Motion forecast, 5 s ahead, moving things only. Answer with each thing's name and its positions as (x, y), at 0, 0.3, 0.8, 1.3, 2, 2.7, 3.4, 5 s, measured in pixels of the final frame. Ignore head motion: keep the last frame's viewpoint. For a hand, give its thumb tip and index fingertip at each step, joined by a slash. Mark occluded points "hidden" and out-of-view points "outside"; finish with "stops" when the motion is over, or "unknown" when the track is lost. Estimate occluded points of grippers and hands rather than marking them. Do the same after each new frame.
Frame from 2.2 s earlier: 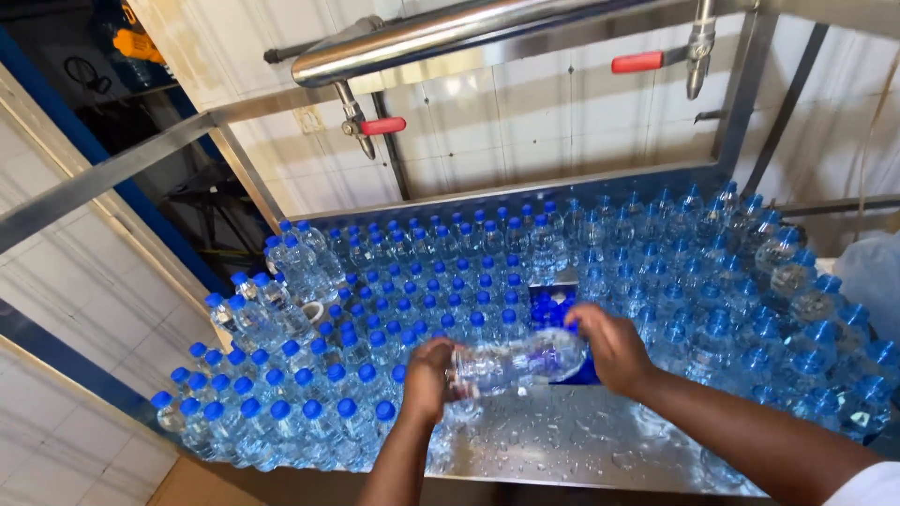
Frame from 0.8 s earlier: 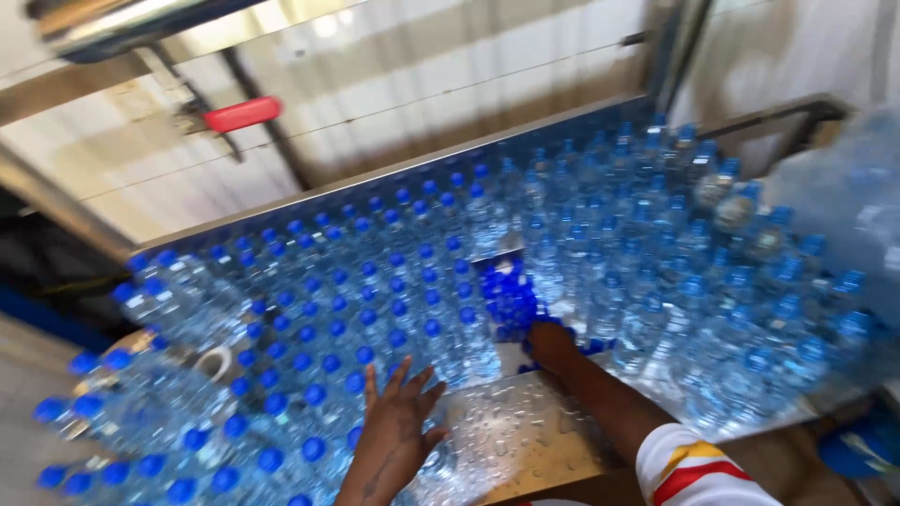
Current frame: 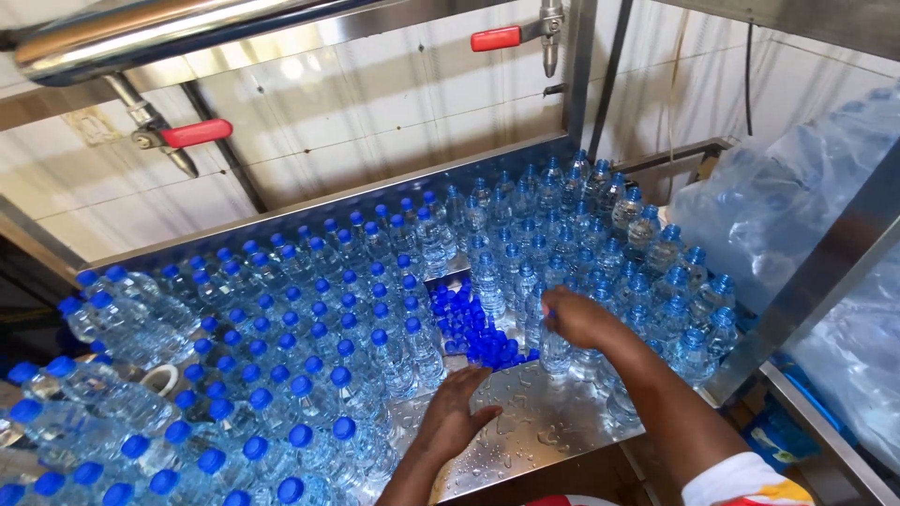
clear water bottle with blue cap: (555, 342) (510, 407) (505, 401) (513, 406) (512, 366) (459, 432) outside hidden
left hand: (501, 410)/(490, 369) (532, 408)/(494, 352) (528, 399)/(511, 374) (532, 397)/(506, 371) (467, 374)/(444, 355) (407, 434)/(391, 425) outside (430, 408)/(405, 432)
right hand: (548, 324)/(549, 321) (496, 375)/(493, 375) (461, 364)/(460, 363) (493, 380)/(492, 372) (542, 305)/(528, 313) (490, 339)/(486, 365) (393, 450)/(424, 456) (454, 367)/(445, 363)

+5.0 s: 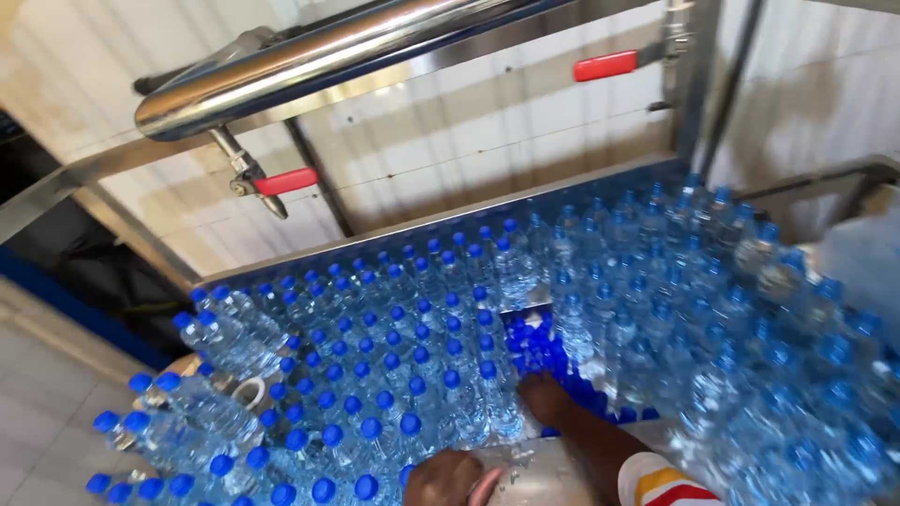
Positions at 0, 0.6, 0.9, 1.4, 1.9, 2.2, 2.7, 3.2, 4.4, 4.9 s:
clear water bottle with blue cap: hidden hidden (627, 369) (555, 357) (473, 385) (485, 426) (464, 405) (509, 411) (478, 441) (478, 452)
pile of blue bottle caps: (546, 354) (546, 354) (546, 354) (546, 354) (546, 354) (546, 354) (546, 354) (546, 354) (552, 361) (574, 383)
left hand: (504, 467)/(475, 489) (499, 411)/(484, 432) (501, 425)/(483, 445) (440, 393)/(457, 378) (390, 386)/(413, 372) (467, 467)/(446, 418) (407, 407)/(410, 405) outside/(482, 456) (462, 433)/(464, 392) (466, 441)/(474, 404)
right hand: (528, 399)/(519, 393) (613, 323)/(625, 313) (626, 333)/(630, 311) (590, 331)/(580, 317) (567, 354)/(542, 330) (539, 359)/(558, 414) (534, 313)/(533, 353) (536, 329)/(521, 347) (509, 359)/(504, 319) (538, 366)/(526, 361)

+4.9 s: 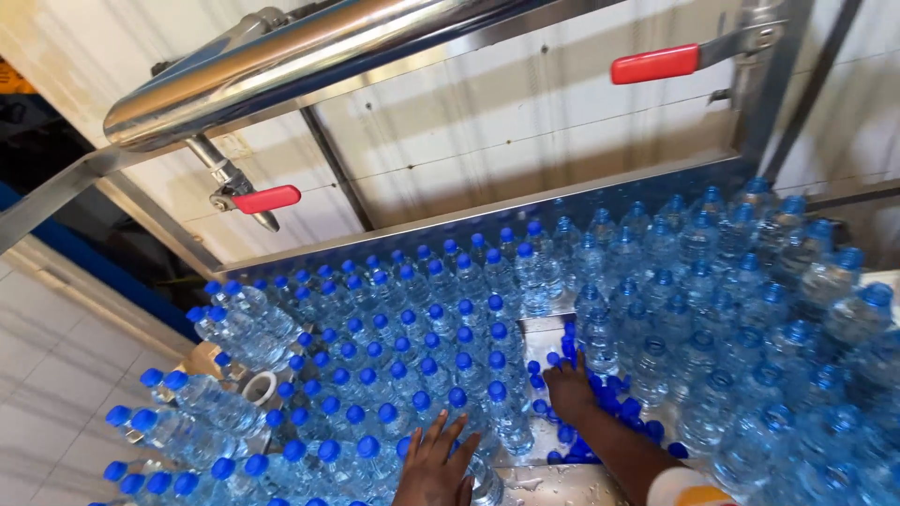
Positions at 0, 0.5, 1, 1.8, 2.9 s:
clear water bottle with blue cap: hidden hidden hidden (630, 378) (451, 448)
left hand: (470, 473)/(480, 434) (480, 486)/(489, 439) (485, 475)/(498, 433) (446, 431)/(448, 401) (376, 423)/(404, 421)
right hand: (556, 385)/(545, 378) (542, 375)/(525, 360) (617, 342)/(619, 332) (609, 345)/(626, 325) (541, 444)/(537, 412)

